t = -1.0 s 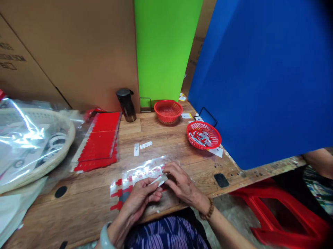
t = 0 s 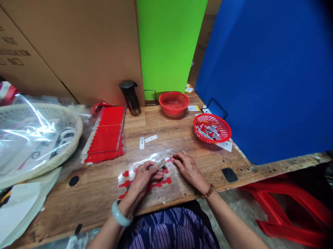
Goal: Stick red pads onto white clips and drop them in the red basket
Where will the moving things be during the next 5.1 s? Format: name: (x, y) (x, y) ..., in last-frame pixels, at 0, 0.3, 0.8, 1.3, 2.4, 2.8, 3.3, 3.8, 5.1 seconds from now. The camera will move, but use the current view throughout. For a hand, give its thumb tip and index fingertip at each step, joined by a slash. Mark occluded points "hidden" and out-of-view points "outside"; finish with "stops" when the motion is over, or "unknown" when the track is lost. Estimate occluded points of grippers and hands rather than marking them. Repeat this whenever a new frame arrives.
white clip: (159, 165) (157, 157) (157, 156) (158, 155) (163, 174) (164, 176) (163, 175) stops
red adhesive pad: (169, 160) (169, 160) (168, 161) (169, 163) (168, 176) stops
left hand: (160, 166)/(159, 166) (161, 157)/(159, 157) (160, 158)/(159, 155) (160, 157)/(159, 154) (166, 181)/(165, 170) (167, 182)/(166, 171) (166, 182)/(166, 170) (167, 181)/(166, 170) (167, 178)/(164, 171)
right hand: (175, 160)/(173, 160) (175, 159)/(172, 160) (173, 160)/(172, 162) (175, 164)/(174, 167) (173, 172)/(175, 174) (172, 173)/(174, 175) stops

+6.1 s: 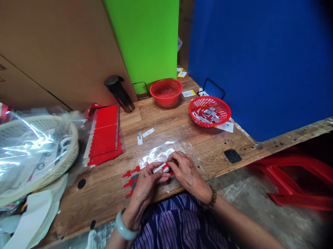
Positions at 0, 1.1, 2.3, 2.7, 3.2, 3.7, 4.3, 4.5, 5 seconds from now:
white clip: (148, 132) (148, 132) (143, 133) (145, 133) (152, 153) (160, 169) (165, 171) (165, 169) (151, 157)
left hand: (166, 170)/(165, 164) (167, 169)/(164, 166) (164, 159)/(163, 158) (157, 155)/(160, 156) (154, 156)/(161, 155) (160, 164)/(161, 165) (168, 172)/(169, 174) (167, 171)/(168, 173) (154, 156)/(154, 158)
right hand: (170, 162)/(169, 165) (166, 164)/(167, 169) (149, 133)/(148, 134) (151, 135)/(152, 134) (154, 156)/(158, 157) (162, 161)/(160, 155) (169, 169)/(167, 164) (168, 169)/(166, 162) (171, 153)/(168, 152)

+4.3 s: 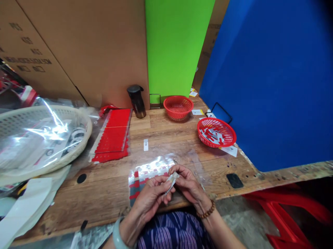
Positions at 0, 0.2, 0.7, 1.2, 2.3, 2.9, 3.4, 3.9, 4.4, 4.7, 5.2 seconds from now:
white clip: (171, 181) (171, 179) (156, 165) (158, 162) (157, 163) (163, 176) (165, 176) (165, 176) (165, 176) (164, 175) (163, 172)
red adhesive pad: hidden hidden hidden hidden (172, 168) (169, 176) stops
left hand: (174, 182)/(174, 185) (172, 181)/(173, 184) (159, 165)/(158, 167) (163, 163)/(161, 161) (161, 165)/(160, 161) (168, 183)/(165, 171) (171, 182)/(168, 171) (170, 183)/(168, 171) (170, 183)/(168, 171) (169, 180)/(168, 171) (166, 175)/(165, 169)
right hand: (175, 180)/(173, 174) (174, 180)/(171, 172) (176, 164)/(173, 164) (174, 164)/(171, 164) (176, 167)/(176, 169) (175, 175)/(175, 175) (174, 174)/(175, 175) (175, 174)/(175, 176) (175, 175)/(174, 176) (174, 174)/(174, 176) (171, 176)/(171, 179)

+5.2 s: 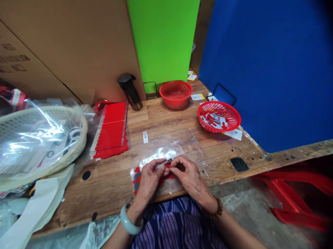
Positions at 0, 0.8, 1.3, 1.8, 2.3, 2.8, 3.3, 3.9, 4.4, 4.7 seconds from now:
white clip: (163, 163) (162, 167) (162, 167) (161, 168) (162, 169) (183, 140) hidden hidden hidden hidden
white clip: (145, 137) (145, 137) (145, 137) (145, 137) (145, 137) (145, 137) (145, 137) (144, 140) (154, 149) (162, 160)
red adhesive pad: (168, 166) (168, 167) (167, 167) (170, 166) (169, 168) (188, 142) hidden hidden hidden hidden
left hand: (168, 166)/(166, 160) (169, 169)/(165, 162) (169, 169)/(165, 163) (168, 170)/(165, 164) (169, 171)/(167, 165) (165, 165)/(162, 159) (165, 165)/(164, 162) (163, 166)/(164, 162) (157, 159)/(155, 157) (162, 162)/(161, 160)
right hand: (172, 167)/(172, 169) (174, 163)/(172, 165) (173, 164)/(171, 166) (175, 160)/(172, 162) (168, 163)/(169, 168) (191, 144)/(192, 145) (163, 141)/(162, 140) (144, 135)/(145, 134) (156, 143)/(158, 139) (165, 158)/(164, 152)

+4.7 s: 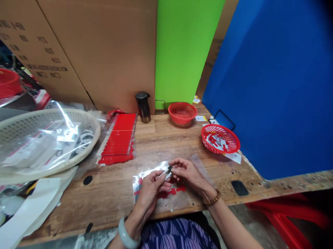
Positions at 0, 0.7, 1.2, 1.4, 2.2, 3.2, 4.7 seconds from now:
white clip: (167, 173) (162, 173) (166, 171) (165, 171) (165, 170) (170, 182) (169, 180)
left hand: (167, 175)/(166, 172) (164, 174)/(163, 172) (169, 170)/(166, 169) (169, 171)/(166, 170) (169, 170)/(166, 169) (174, 188)/(173, 177) (174, 184)/(172, 177)
right hand: (172, 170)/(170, 165) (185, 172)/(183, 168) (182, 178)/(180, 180) (182, 178)/(178, 176) (183, 181)/(182, 186) (180, 180)/(180, 181) (178, 179)/(178, 181)

